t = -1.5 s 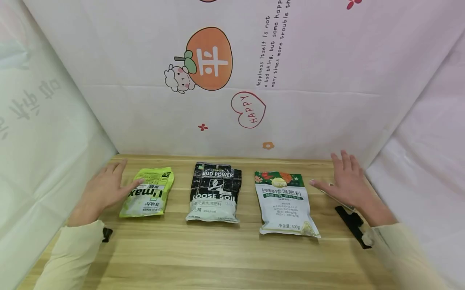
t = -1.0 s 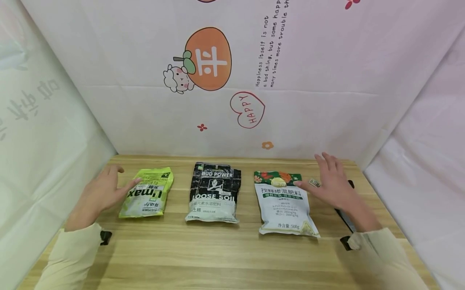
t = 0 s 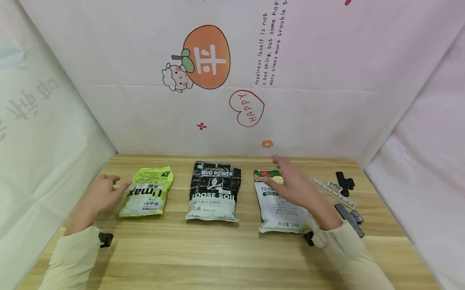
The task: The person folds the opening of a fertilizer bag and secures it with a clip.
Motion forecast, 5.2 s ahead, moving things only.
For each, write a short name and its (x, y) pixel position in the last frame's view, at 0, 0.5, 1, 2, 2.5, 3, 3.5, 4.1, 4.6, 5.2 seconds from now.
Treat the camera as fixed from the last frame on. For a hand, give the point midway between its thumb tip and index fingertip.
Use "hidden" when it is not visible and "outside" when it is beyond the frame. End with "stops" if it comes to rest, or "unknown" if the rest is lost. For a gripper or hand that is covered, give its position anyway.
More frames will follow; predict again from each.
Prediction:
lime green Umax fertilizer bag: (147, 192) (147, 192) (147, 192) (147, 192) (147, 191) (147, 191) (147, 191) (147, 192) (149, 192) (157, 189)
left hand: (129, 180) (130, 180) (133, 185) (136, 186) (137, 186) (138, 189) (142, 191) (140, 192) (143, 194) (151, 191)
right hand: (272, 167) (249, 167) (222, 172) (183, 191) (165, 201) (160, 204) (159, 200) (158, 204) (158, 203) (168, 199)

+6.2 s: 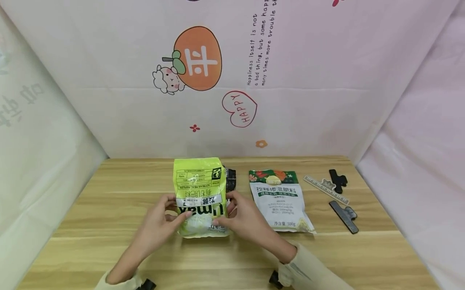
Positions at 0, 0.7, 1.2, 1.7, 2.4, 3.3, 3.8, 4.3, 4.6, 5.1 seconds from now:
lime green Umax fertilizer bag: (201, 203) (220, 215) (223, 223) (221, 228) (221, 231) (221, 236) (221, 233) stops
left hand: (192, 206) (208, 222) (210, 231) (211, 231) (212, 232) (224, 233) (224, 225) (217, 225) (211, 224) (205, 224)
right hand: (223, 208) (240, 225) (242, 234) (240, 240) (242, 240) (236, 227) (237, 220) (242, 220) (244, 220) (248, 219)

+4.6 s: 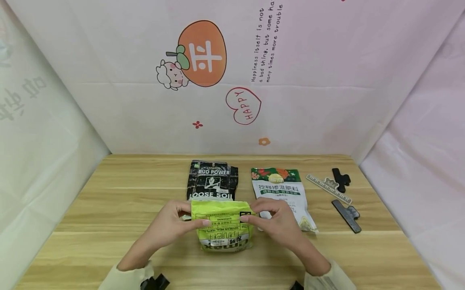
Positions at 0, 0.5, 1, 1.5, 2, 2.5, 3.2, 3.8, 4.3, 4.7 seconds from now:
left hand: (214, 221) (208, 222) (208, 219) (208, 217) stops
right hand: (247, 219) (251, 217) (253, 216) (255, 215) (256, 212) stops

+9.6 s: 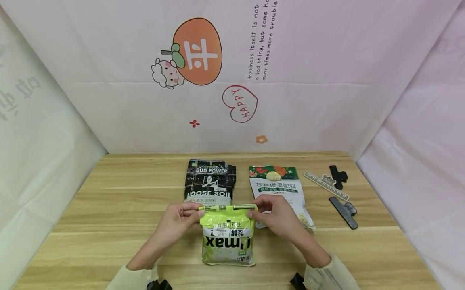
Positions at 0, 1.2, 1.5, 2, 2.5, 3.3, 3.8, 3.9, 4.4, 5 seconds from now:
right hand: (252, 212) (262, 202) (273, 194) (297, 185) (314, 175) (324, 164) (327, 171) (327, 172) (326, 180) (326, 181)

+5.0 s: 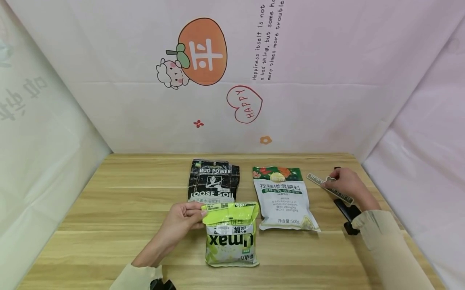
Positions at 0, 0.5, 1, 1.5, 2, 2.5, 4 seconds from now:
long white sealing clip: (331, 187) (330, 184) (331, 181) (327, 178) (323, 175) (314, 174) (288, 174)
right hand: (331, 183) (332, 178) (333, 174) (330, 170) (323, 168) (315, 167) (286, 165)

